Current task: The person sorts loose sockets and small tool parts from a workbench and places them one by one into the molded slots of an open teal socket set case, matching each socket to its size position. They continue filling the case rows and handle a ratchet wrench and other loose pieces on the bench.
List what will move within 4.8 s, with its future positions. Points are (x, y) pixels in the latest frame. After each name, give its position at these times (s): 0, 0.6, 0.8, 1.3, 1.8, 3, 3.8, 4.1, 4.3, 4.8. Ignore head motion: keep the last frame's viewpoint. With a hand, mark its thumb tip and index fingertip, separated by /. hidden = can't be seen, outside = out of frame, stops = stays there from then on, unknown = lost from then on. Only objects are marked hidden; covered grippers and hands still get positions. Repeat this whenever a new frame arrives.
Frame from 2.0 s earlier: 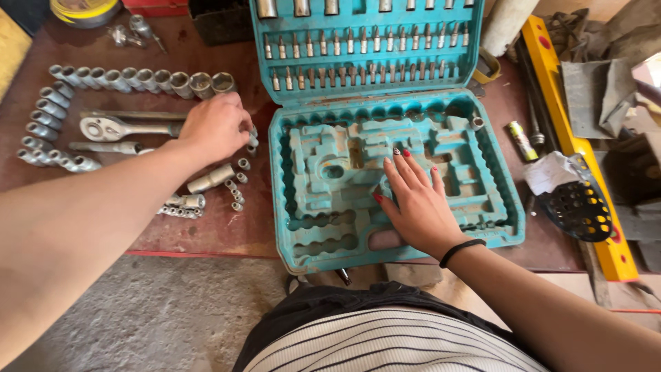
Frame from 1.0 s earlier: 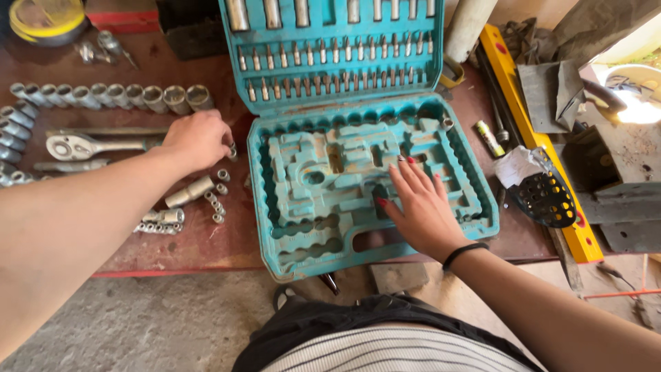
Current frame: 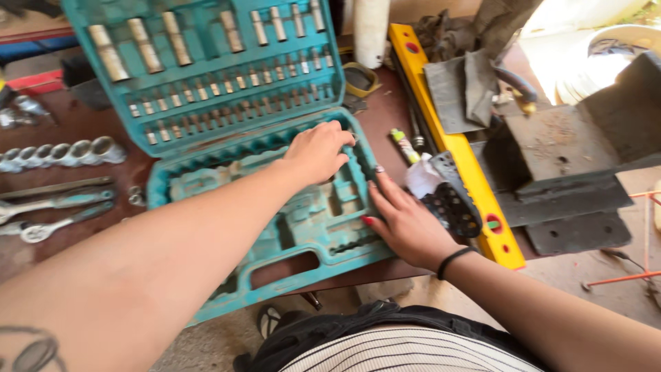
short chrome socket: (351, 138) (261, 150) (226, 155) (124, 168) (100, 170) hidden hidden (110, 188) (110, 188) hidden
left hand: (346, 159)/(351, 146) (356, 147)/(348, 131) (345, 130)/(334, 117) (136, 177)/(128, 165) (96, 177)/(98, 166) (122, 184)/(131, 176) (133, 182)/(142, 170) (183, 179)/(187, 167) (208, 177)/(210, 159) (179, 132)/(169, 98)
right hand: (370, 221)/(372, 184) (380, 227)/(378, 189) (369, 224)/(370, 188) (245, 245)/(238, 204) (159, 290)/(151, 237) (147, 296)/(151, 234) (246, 240)/(261, 184) (295, 238)/(303, 185) (321, 237)/(321, 182) (291, 149)/(288, 93)

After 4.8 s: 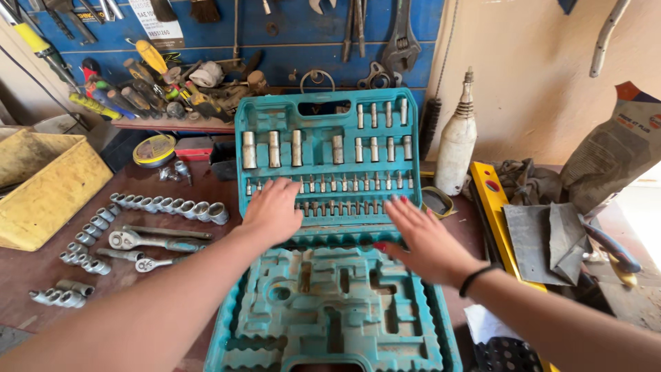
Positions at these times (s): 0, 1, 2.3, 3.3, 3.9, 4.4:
left hand: (295, 211)/(296, 185) (263, 171)/(268, 153) (264, 157)/(263, 141) (283, 168)/(285, 149) (333, 162)/(335, 139) (339, 162)/(341, 119)
right hand: (382, 247)/(388, 200) (363, 172)/(384, 136) (338, 151)/(360, 118) (360, 187)/(370, 148) (401, 182)/(412, 139) (404, 171)/(418, 127)

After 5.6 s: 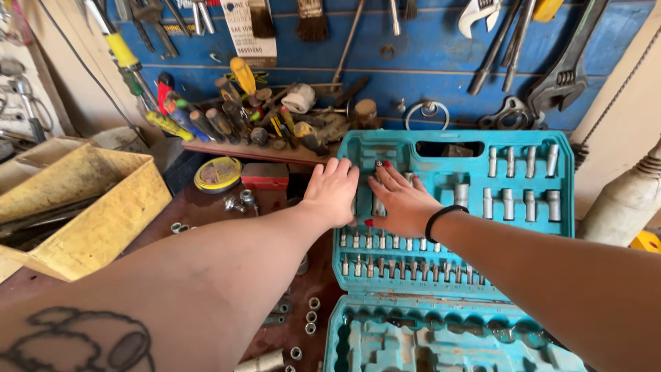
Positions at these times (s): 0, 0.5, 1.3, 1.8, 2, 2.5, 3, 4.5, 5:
large deep chrome socket: (352, 207) (330, 208) (285, 212) (199, 253) (201, 264) (216, 269) (177, 200) (220, 198) (232, 207)
left hand: (351, 225)/(353, 176) (348, 215)/(354, 181) (286, 235)/(293, 179) (201, 278)/(202, 221) (202, 285)/(199, 234) (219, 295)/(208, 248) (185, 222)/(182, 192) (216, 216)/(233, 191) (219, 220)/(247, 213)
right hand: (370, 225)/(372, 177) (373, 229)/(376, 176) (372, 222)/(376, 172) (348, 227)/(351, 174) (332, 255)/(330, 199) (326, 279)/(320, 223) (259, 236)/(266, 205) (272, 224)/(278, 202) (274, 228)/(284, 206)

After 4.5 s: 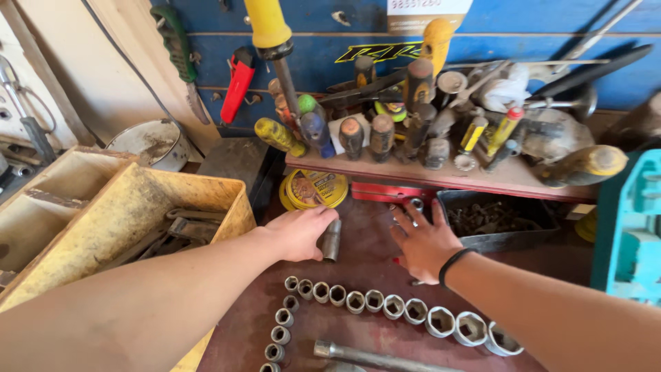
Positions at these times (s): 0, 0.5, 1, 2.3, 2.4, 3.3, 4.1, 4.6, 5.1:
large deep chrome socket: (332, 240) (349, 249) (362, 236) (401, 268) (401, 268) (394, 265) (284, 250) (278, 247) (275, 258)
deep chrome socket: outside outside hidden (602, 199) (542, 206) (417, 277) (306, 251) (316, 229) (316, 229)
left hand: (319, 260)/(335, 219) (324, 265)/(352, 245) (341, 266)/(349, 248) (358, 253)/(359, 217) (360, 253)/(361, 218) (405, 265)/(380, 238) (287, 254)/(279, 234) (269, 237)/(272, 222) (422, 240)/(428, 225)
right hand: (401, 262)/(395, 226) (429, 282)/(426, 242) (628, 217)/(643, 201) (634, 172)/(657, 174) (575, 179)/(588, 183) (415, 264)/(418, 271) (308, 241)/(309, 240) (338, 246)/(332, 239) (435, 233)/(431, 221)

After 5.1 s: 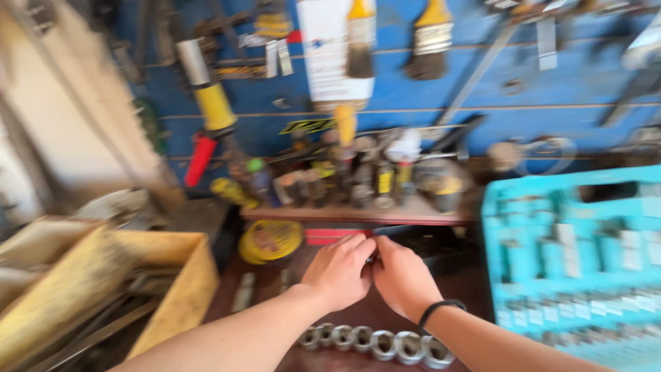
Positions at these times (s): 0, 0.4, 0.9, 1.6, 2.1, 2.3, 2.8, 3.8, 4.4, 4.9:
deep chrome socket: (568, 250) (568, 250) (571, 257) (576, 268) (457, 270) (440, 267) (357, 279) (359, 299) (340, 286) (310, 287)
medium deep chrome socket: (631, 249) (626, 248) (620, 247) (604, 255) (616, 242) (588, 246) (492, 258) (369, 313) (353, 294) (322, 292)
left hand: (365, 269)/(368, 256) (557, 252)/(559, 236) (572, 256)/(555, 224) (552, 248)/(528, 239) (435, 246)/(423, 236) (422, 245)/(404, 232) (350, 264)/(336, 249) (358, 290)/(354, 271) (349, 285)/(341, 274) (318, 289)/(315, 274)
right hand: (379, 265)/(376, 255) (582, 246)/(590, 236) (635, 264)/(625, 225) (592, 254)/(595, 226) (603, 243)/(614, 223) (608, 244)/(617, 229) (468, 235)/(469, 234) (366, 302)/(367, 300) (353, 289)/(363, 278) (329, 292)/(333, 284)

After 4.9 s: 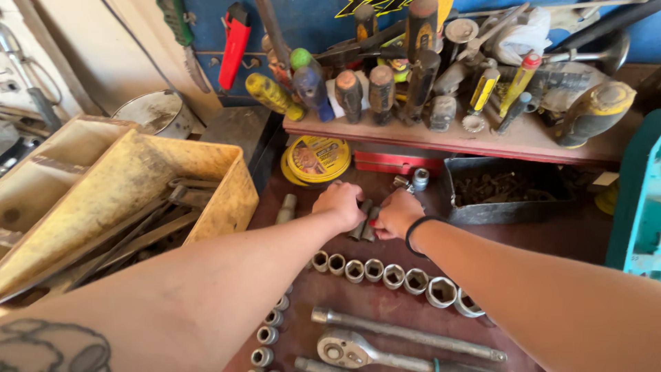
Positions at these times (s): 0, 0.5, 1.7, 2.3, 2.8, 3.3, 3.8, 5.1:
deep chrome socket: hidden (341, 217) hidden hidden hidden (561, 324) stops
left hand: (363, 218)/(361, 200) (326, 207)/(346, 189) outside outside outside outside outside outside
right hand: (374, 221)/(378, 211) (393, 225)/(381, 209) outside outside outside outside outside outside

